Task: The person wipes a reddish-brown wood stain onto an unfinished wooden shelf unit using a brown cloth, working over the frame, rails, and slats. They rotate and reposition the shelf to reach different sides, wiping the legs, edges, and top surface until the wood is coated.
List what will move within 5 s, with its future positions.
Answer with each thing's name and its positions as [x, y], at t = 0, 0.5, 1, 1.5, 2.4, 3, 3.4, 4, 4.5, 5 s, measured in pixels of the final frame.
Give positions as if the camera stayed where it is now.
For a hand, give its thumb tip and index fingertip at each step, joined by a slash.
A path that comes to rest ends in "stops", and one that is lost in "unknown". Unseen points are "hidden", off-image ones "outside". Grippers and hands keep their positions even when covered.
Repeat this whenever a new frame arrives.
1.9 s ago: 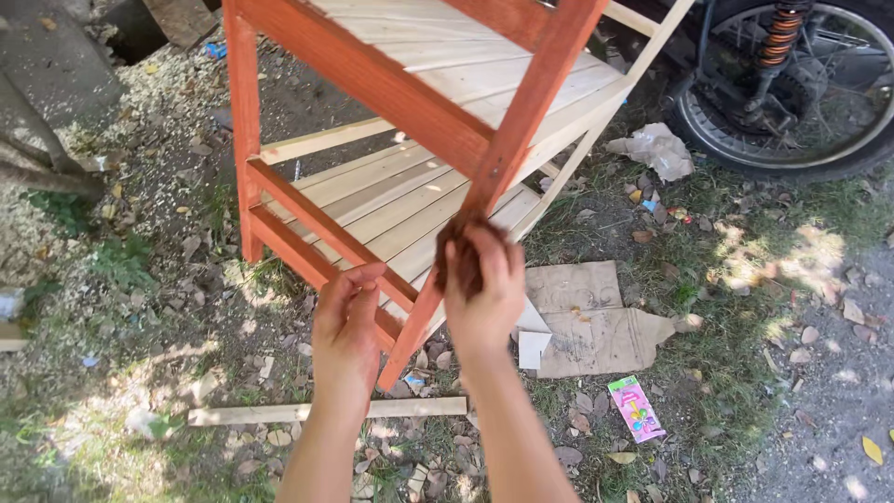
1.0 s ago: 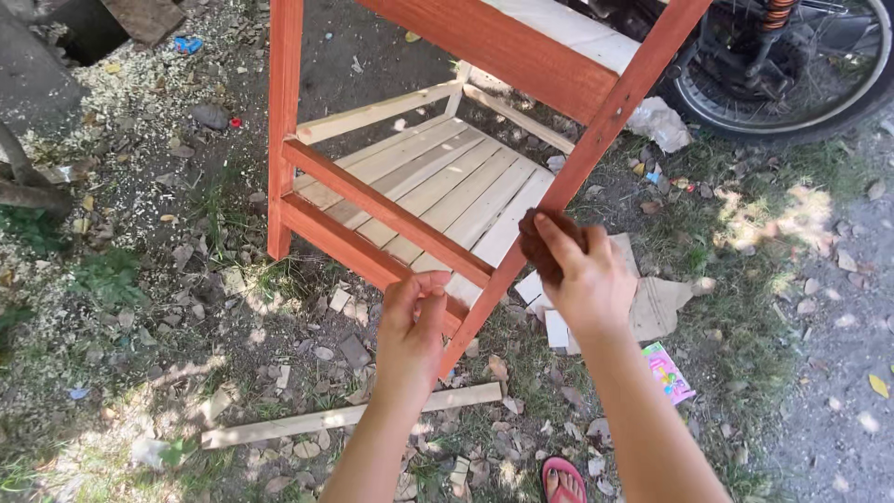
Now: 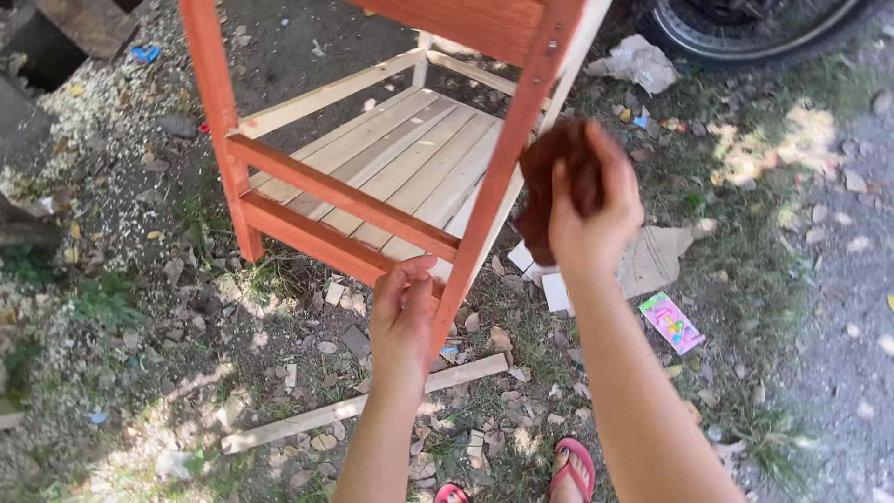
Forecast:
brown staining cloth: [559, 184] [449, 349] [461, 309] [553, 118] outside [545, 83] [509, 172] [465, 308] [439, 375] [436, 354]
left hand: [423, 278]/[433, 267] [416, 265]/[421, 253] [425, 271]/[427, 245] [422, 271]/[428, 250] [440, 90]/[452, 69] [453, 75]/[473, 67] [450, 156]/[459, 136] [389, 281]/[400, 266] [418, 321]/[427, 303] [407, 338]/[416, 320]
right hand: [562, 169]/[585, 137] [448, 321]/[461, 304] [469, 289]/[483, 268] [543, 106]/[598, 65] outside [541, 57]/[585, 7] [504, 160]/[538, 122] [460, 296]/[486, 271] [431, 370]/[453, 345] [434, 364]/[465, 331]

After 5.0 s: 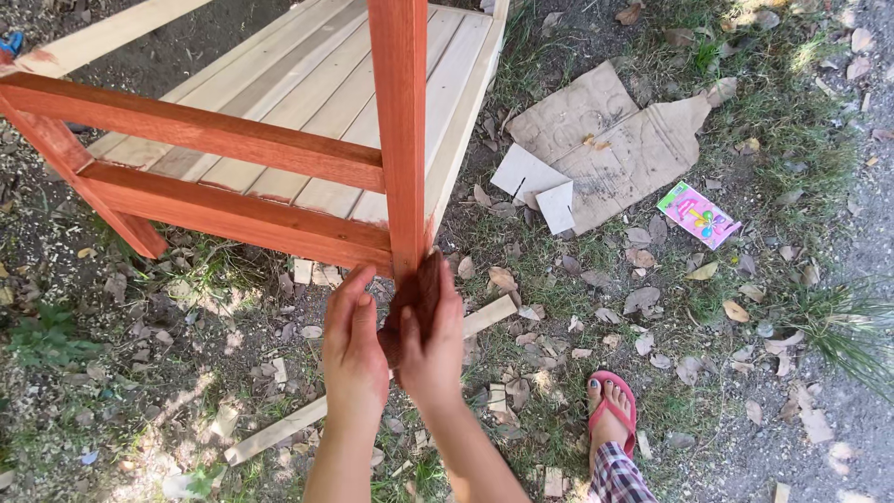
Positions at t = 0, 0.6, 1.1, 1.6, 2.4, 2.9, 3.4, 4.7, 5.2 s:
brown staining cloth: [412, 307] [415, 313] [449, 298] [431, 301] [446, 305] [488, 313] [421, 291] [457, 394] [480, 333]
left hand: [362, 295]/[372, 270] [380, 316]/[383, 287] [384, 326]/[387, 300] [397, 320]/[383, 288] [402, 306]/[386, 283] [409, 316]/[402, 279] [393, 330]/[375, 290] [389, 340]/[384, 295] [405, 360]/[417, 309]
right hand: [413, 320]/[442, 270] [408, 321]/[436, 272] [447, 295]/[428, 261] [434, 317]/[399, 296] [435, 301]/[402, 278] [491, 301]/[463, 279] [422, 315]/[396, 297] [450, 379]/[422, 367] [486, 336]/[458, 272]

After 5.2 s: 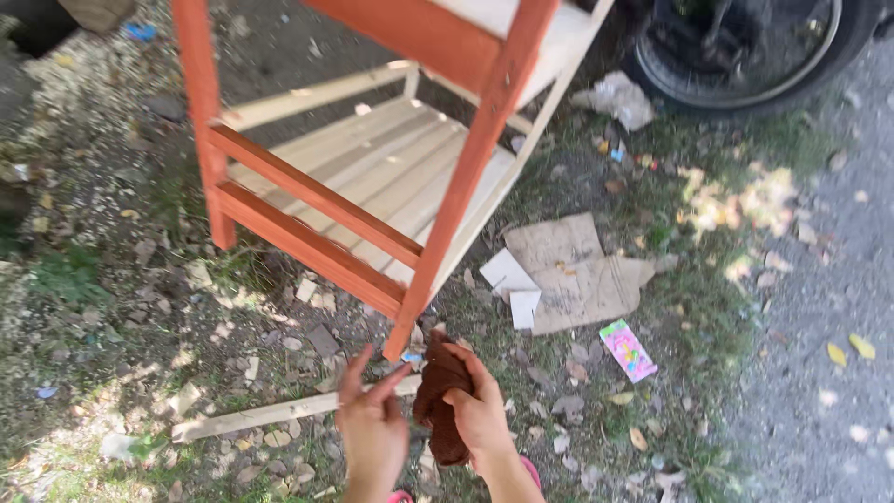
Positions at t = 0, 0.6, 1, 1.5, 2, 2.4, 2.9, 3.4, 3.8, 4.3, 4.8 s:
brown staining cloth: [443, 395] [480, 337] [454, 210] [289, 216] outside outside [128, 172] [110, 191] [168, 216] [270, 262] [218, 256]
left hand: [386, 398]/[407, 365] [445, 393]/[392, 291] [415, 287]/[411, 258] [148, 179]/[206, 170] outside outside outside outside/[6, 100] [51, 193]/[21, 164] [195, 274]/[186, 246] [195, 239]/[183, 214]
right hand: [447, 398]/[442, 348] [492, 345]/[488, 257] [556, 124]/[535, 15] [362, 88]/[339, 92] [194, 68]/[236, 39] [82, 200]/[179, 151] [253, 266]/[265, 216] [254, 211]/[233, 247] [324, 218]/[327, 242] [374, 238]/[367, 211] [243, 243]/[276, 230]

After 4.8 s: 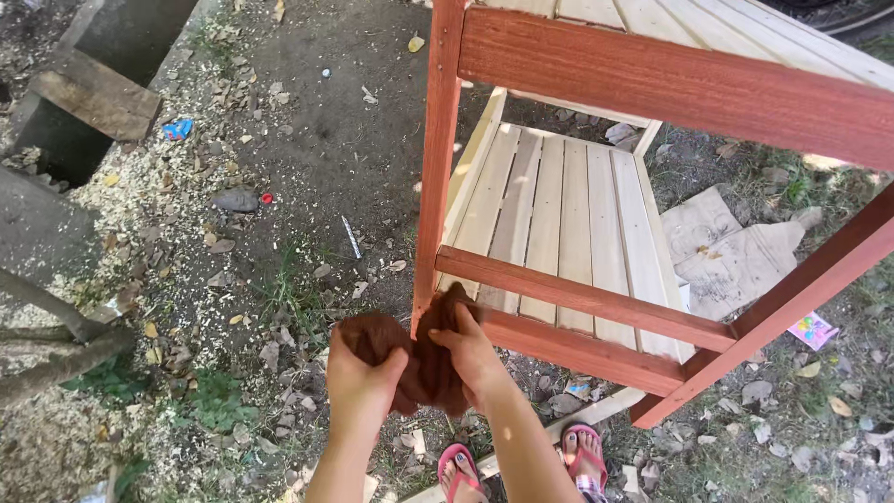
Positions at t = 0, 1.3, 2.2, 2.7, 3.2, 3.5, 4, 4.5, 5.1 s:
brown staining cloth: [416, 356] [415, 350] [411, 350] [413, 356] [417, 356] [413, 346] [398, 275] [410, 312] [396, 357]
left hand: [399, 350]/[373, 325] [404, 334]/[387, 315] [400, 337]/[383, 314] [403, 344]/[388, 321] [408, 347]/[392, 322] [407, 346]/[396, 325] [376, 278]/[352, 263] [393, 317]/[372, 300] [382, 351]/[364, 336]
right hand: [434, 334]/[442, 304] [427, 331]/[440, 310] [428, 323]/[435, 311] [424, 334]/[430, 312] [430, 338]/[442, 311] [442, 315]/[447, 296] [434, 246]/[453, 232] [430, 296]/[451, 287] [415, 360]/[431, 353]

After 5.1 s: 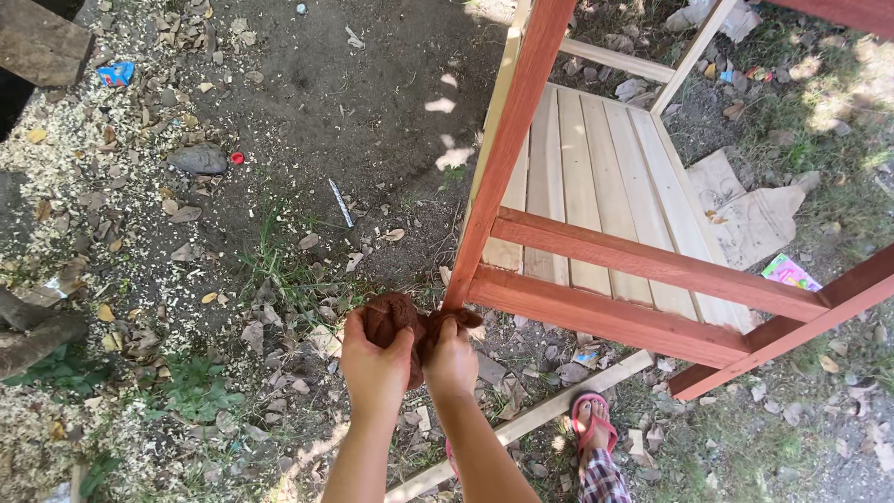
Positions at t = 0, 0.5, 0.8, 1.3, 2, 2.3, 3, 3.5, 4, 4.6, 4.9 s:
brown staining cloth: [412, 333] [410, 353] [451, 320] [464, 226] [443, 303] [444, 337] [436, 367] [459, 307] [443, 345] [449, 372] [465, 301]
left hand: [404, 328]/[381, 312] [403, 340]/[382, 323] [458, 298]/[428, 273] [481, 236]/[464, 227] [452, 306]/[435, 307] [446, 330]/[427, 327] [417, 351]/[397, 354] [452, 277]/[434, 266] [434, 320]/[415, 308] [414, 350]/[409, 345] [414, 284]/[414, 275]
right hand: [428, 335]/[445, 327] [437, 364]/[437, 355] [476, 344]/[464, 327] [481, 303]/[465, 284] [461, 349]/[454, 342] [467, 361]/[460, 350] [467, 382]/[462, 368] [471, 343]/[459, 318] [456, 371]/[448, 352] [473, 384]/[462, 366] [508, 325]/[485, 296]

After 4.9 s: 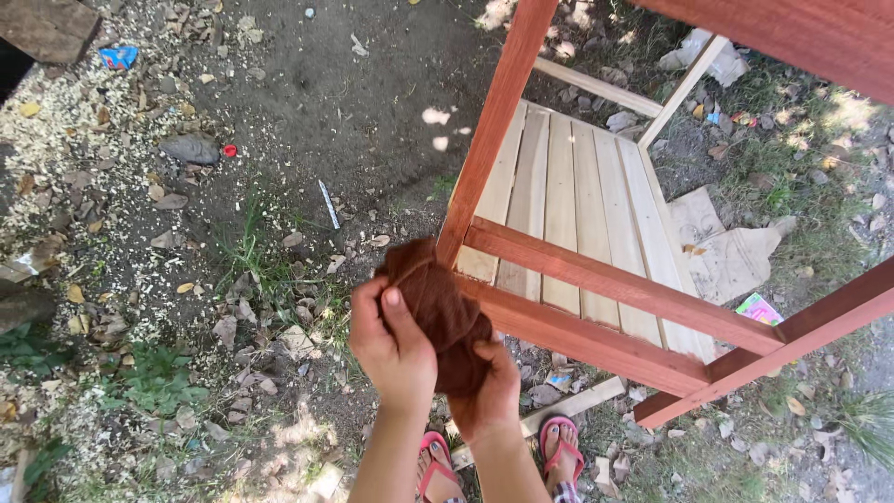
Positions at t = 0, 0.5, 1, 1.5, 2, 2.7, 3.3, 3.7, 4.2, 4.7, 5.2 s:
brown staining cloth: [440, 314] [452, 235] [433, 298] [415, 369] [436, 228] [506, 275] [464, 287] [590, 313] [675, 356] [466, 275] [477, 291]
left hand: [389, 292]/[391, 284] [475, 232]/[451, 232] [436, 297]/[416, 297] [391, 344]/[372, 347] [388, 255]/[362, 292] [442, 291]/[408, 324] [472, 303]/[443, 336] [595, 338]/[561, 364] [676, 384]/[641, 404] [456, 287]/[435, 320] [480, 295]/[451, 329]
right hand: [481, 342]/[462, 311] [451, 283]/[415, 280] [411, 347]/[401, 338] [434, 382]/[430, 367] [491, 190]/[497, 139] [570, 221]/[571, 195] [464, 259]/[479, 219] [629, 322]/[633, 285] [727, 346]/[731, 309] [493, 258]/[522, 230] [495, 266]/[511, 227]

